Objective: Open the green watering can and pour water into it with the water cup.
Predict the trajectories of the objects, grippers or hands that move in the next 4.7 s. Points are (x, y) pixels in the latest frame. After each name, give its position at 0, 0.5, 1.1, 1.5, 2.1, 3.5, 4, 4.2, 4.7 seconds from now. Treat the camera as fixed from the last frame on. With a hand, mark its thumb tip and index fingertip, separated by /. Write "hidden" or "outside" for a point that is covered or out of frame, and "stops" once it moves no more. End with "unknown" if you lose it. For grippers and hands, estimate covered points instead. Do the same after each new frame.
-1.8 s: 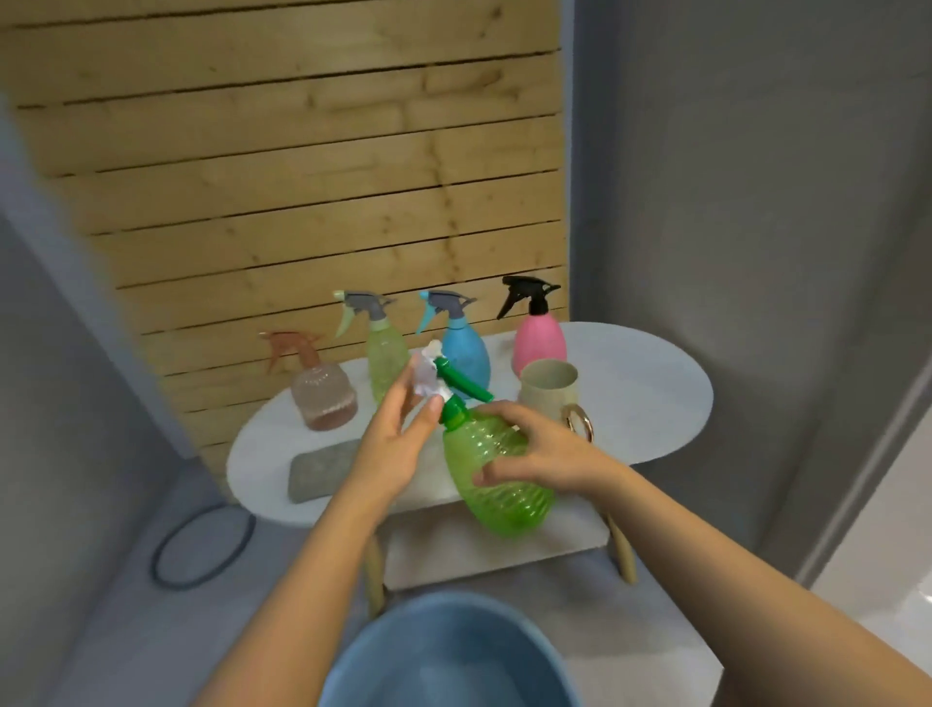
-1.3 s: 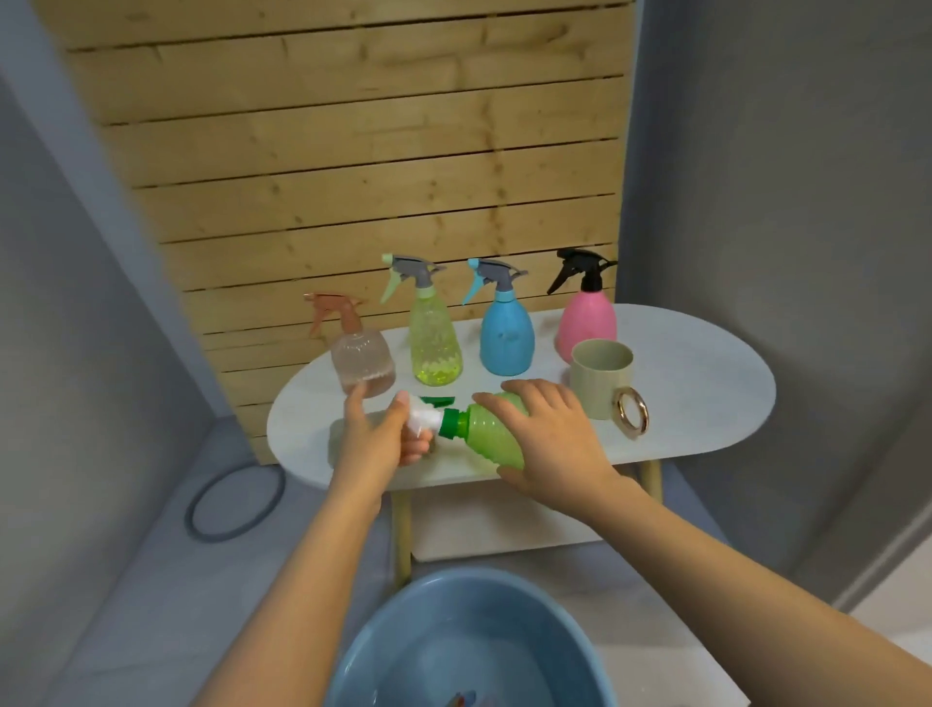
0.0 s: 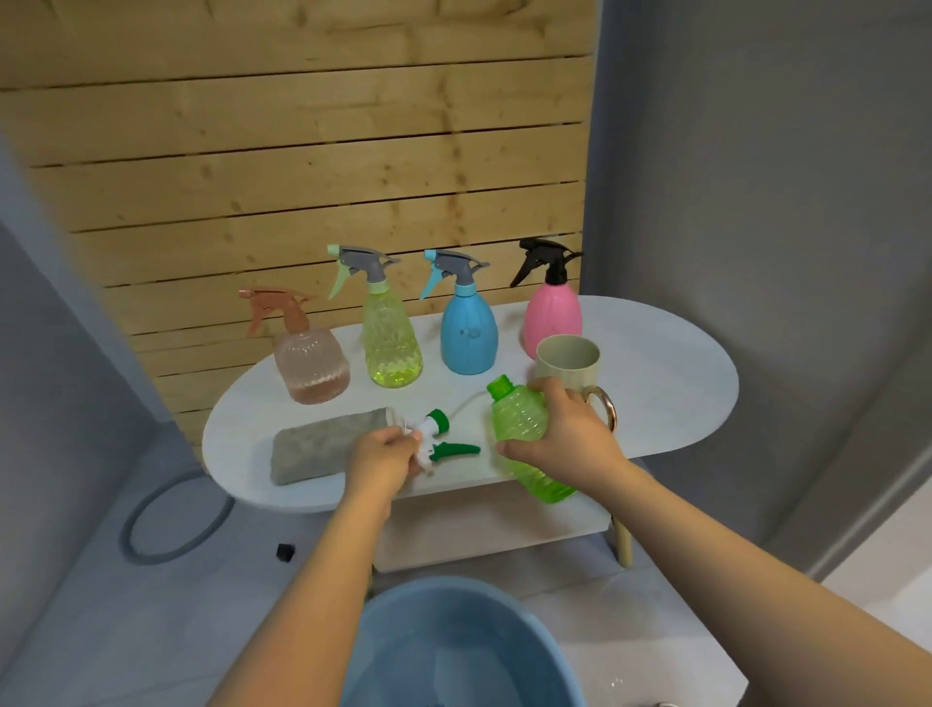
green ribbed spray bottle: (532, 440) (504, 430) (474, 441) (463, 452) (372, 638) outside outside outside outside
beige cup with gold handle: (568, 366) (568, 366) (568, 366) (559, 381) (478, 574) outside outside outside (444, 696)
left hand: (420, 432)/(418, 430) (466, 407)/(466, 385) (495, 447)/(461, 403) (482, 457)/(450, 413) (398, 632)/(334, 609) outside outside outside outside
right hand: (497, 440)/(529, 379) (484, 422)/(499, 373) (593, 384)/(612, 374) (593, 385)/(585, 409) (517, 527)/(538, 564) (490, 706)/outside outside outside (465, 671)/(509, 697)

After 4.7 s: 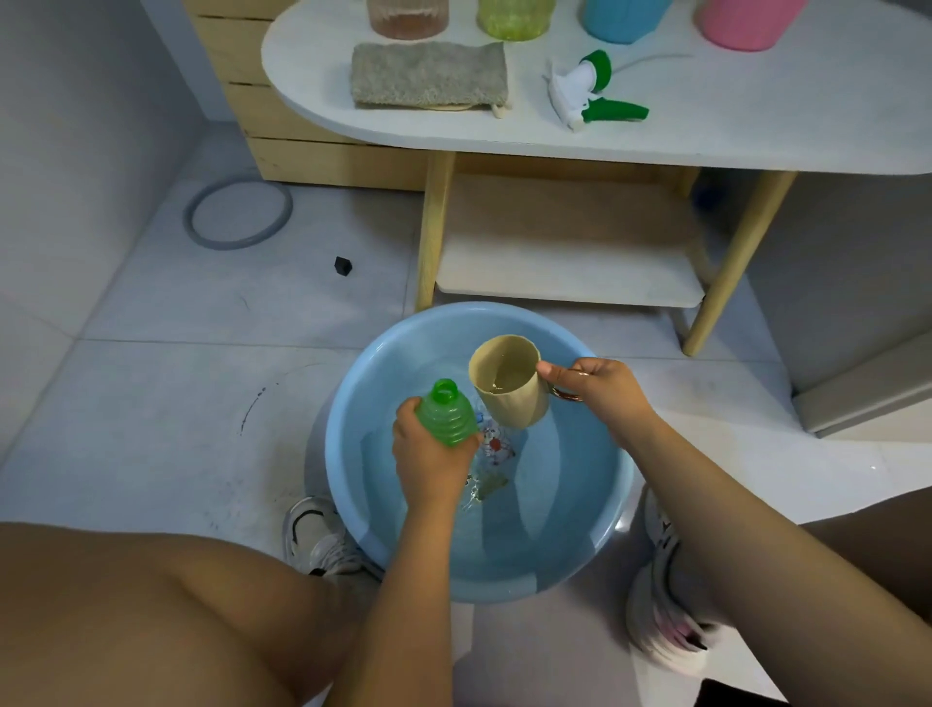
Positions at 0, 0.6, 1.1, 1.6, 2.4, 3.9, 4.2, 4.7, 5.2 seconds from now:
green ribbed spray bottle: (446, 418) (458, 415) (460, 412) (463, 410) (463, 409) (468, 408) (467, 407) (466, 405) (439, 414)
beige cup with gold handle: (510, 379) (516, 358) (514, 352) (514, 347) (515, 337) (500, 323) (496, 323) (506, 324) (525, 392)
left hand: (479, 429)/(427, 401) (488, 424)/(441, 394) (493, 425)/(441, 389) (492, 422)/(438, 370) (491, 419)/(443, 373) (496, 420)/(447, 371) (496, 419)/(445, 372) (497, 417)/(443, 370) (472, 426)/(427, 387)
right hand: (534, 365)/(578, 393) (528, 347)/(595, 354) (517, 340)/(583, 350) (512, 338)/(576, 343) (509, 334)/(570, 335) (495, 336)/(529, 332) (497, 335)/(529, 339) (506, 334)/(557, 338) (527, 373)/(547, 391)

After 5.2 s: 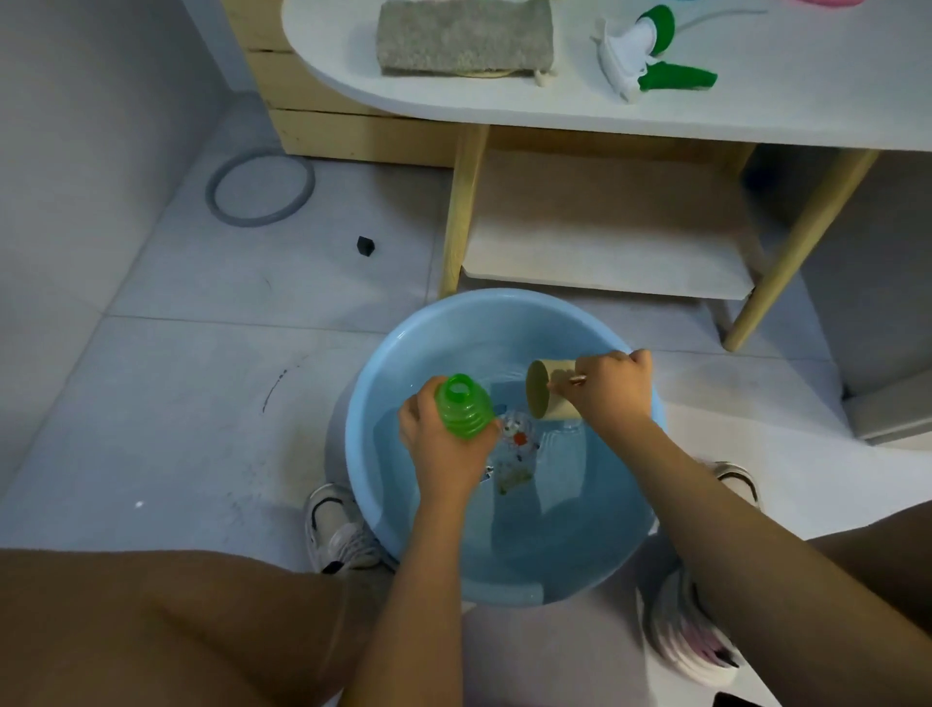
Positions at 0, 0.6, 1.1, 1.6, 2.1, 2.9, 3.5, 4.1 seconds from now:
green ribbed spray bottle: (463, 410) (440, 415) (459, 411) (484, 415) stops
beige cup with gold handle: (555, 389) (516, 416) (535, 376) (549, 348) (546, 350) (547, 329) (542, 328) (527, 323)
left hand: (497, 423)/(451, 380) (478, 419)/(427, 389) (501, 417)/(443, 385) (520, 425)/(471, 382) stops
right hand: (558, 368)/(579, 389) (522, 403)/(526, 414) (564, 362)/(618, 388) (569, 335)/(651, 352) (544, 343)/(625, 352) (542, 330)/(590, 319) (534, 336)/(586, 337) (528, 346)/(576, 354)

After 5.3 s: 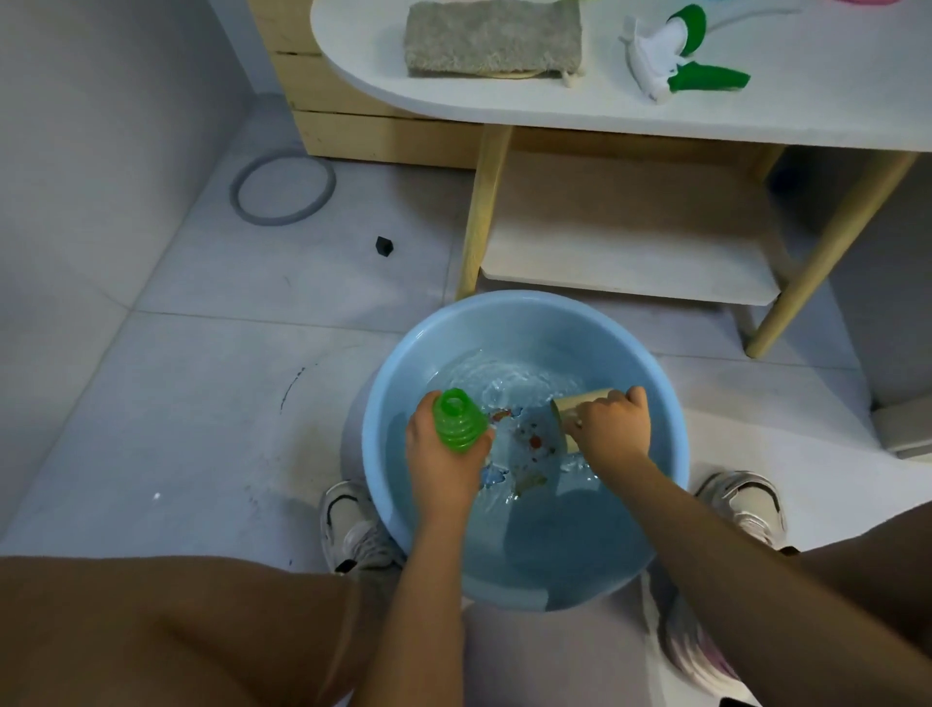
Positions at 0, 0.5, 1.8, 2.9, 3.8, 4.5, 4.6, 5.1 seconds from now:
green ribbed spray bottle: (459, 423) (451, 420) (510, 412) (513, 413) (514, 414) (514, 414) (514, 415) (497, 416)
beige cup with gold handle: (581, 420) (525, 427) (563, 361) (573, 343) (569, 334) (556, 331) (556, 332) (588, 364)
left hand: (492, 433)/(444, 395) (485, 427)/(434, 391) (543, 424)/(497, 382) (545, 427)/(498, 380) (545, 426)/(500, 380) (547, 426)/(501, 382) (547, 426)/(501, 382) (530, 426)/(482, 384)
right hand: (587, 420)/(591, 431) (532, 413)/(570, 431) (573, 356)/(641, 372) (575, 344)/(628, 353) (571, 347)/(623, 354) (561, 348)/(611, 364) (562, 348)/(611, 366) (591, 354)/(634, 377)

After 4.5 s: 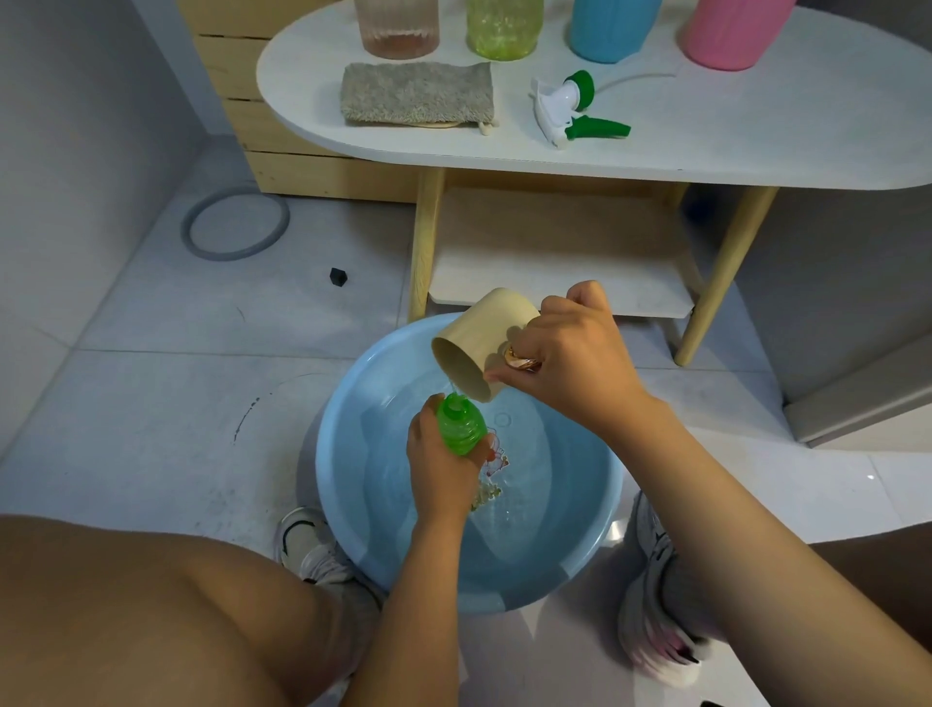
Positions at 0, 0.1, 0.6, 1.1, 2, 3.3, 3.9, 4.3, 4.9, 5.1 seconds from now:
green ribbed spray bottle: (460, 426) (460, 427) (445, 428) (419, 438) (439, 439) (450, 433) stops
beige cup with gold handle: (485, 343) (485, 344) (524, 375) (521, 442) (492, 385) (486, 361) (479, 356) (469, 353) stops
left hand: (491, 435)/(447, 396) (491, 435)/(447, 397) (476, 436)/(429, 399) (452, 445)/(405, 415) (471, 448)/(434, 422) (486, 444)/(448, 416) (486, 442)/(446, 414) stops
right hand: (491, 358)/(534, 369) (492, 359)/(534, 371) (526, 365)/(563, 384) (531, 440)/(533, 455) (507, 377)/(567, 382) (486, 369)/(529, 369) (480, 371)/(514, 366) (483, 361)/(509, 378) stops

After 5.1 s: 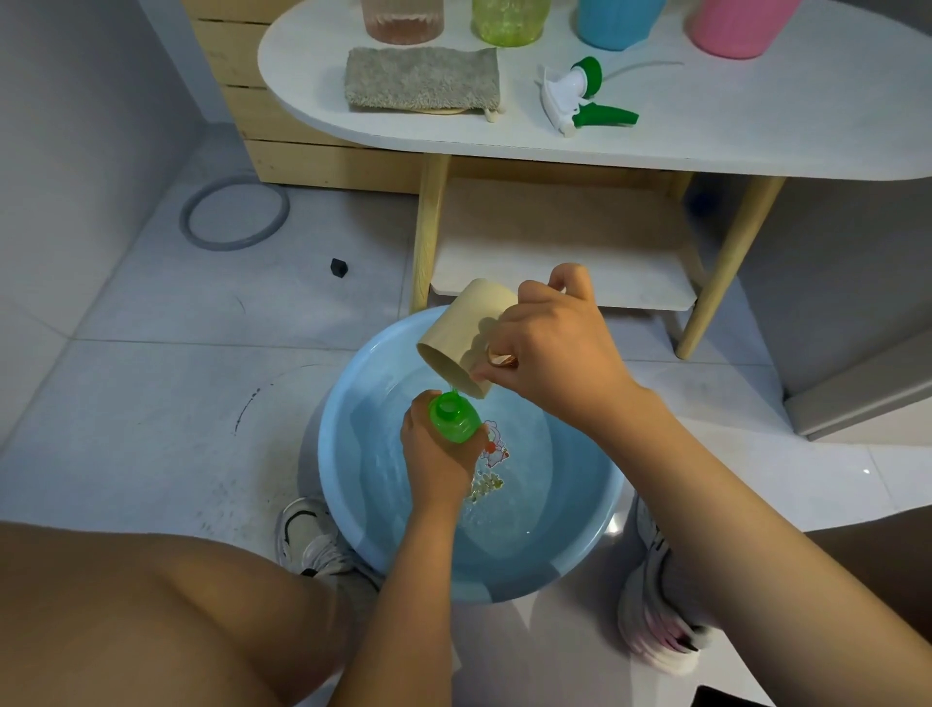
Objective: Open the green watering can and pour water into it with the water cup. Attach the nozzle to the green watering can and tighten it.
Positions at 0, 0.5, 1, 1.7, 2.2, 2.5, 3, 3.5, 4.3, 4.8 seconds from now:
green ribbed spray bottle: (454, 418) (452, 412) (462, 356) (581, 91) (614, 46) (608, 45) (553, 50) (514, 48) (486, 49) (537, 20)
white and green spray nozzle: (571, 96) (571, 96) (571, 96) (571, 96) (571, 96) (571, 96) (571, 96) (563, 113) (560, 59) outside
beige cup with gold handle: (469, 337) (506, 340) (538, 304) outside outside outside stops
left hand: (487, 426)/(453, 405) (486, 417)/(445, 391) (497, 353)/(456, 307) (651, 87)/(605, 37) (686, 28)/outside (677, 19)/outside (608, 31)/outside (567, 26)/outside (538, 26)/outside outside
right hand: (494, 352)/(511, 371) (510, 336)/(549, 356) (565, 260)/(605, 312) outside/(849, 29) (863, 25)/(818, 74) (839, 30)/(860, 30) (607, 110)/(614, 59) (554, 104)/(563, 61) (579, 28)/(597, 19) outside

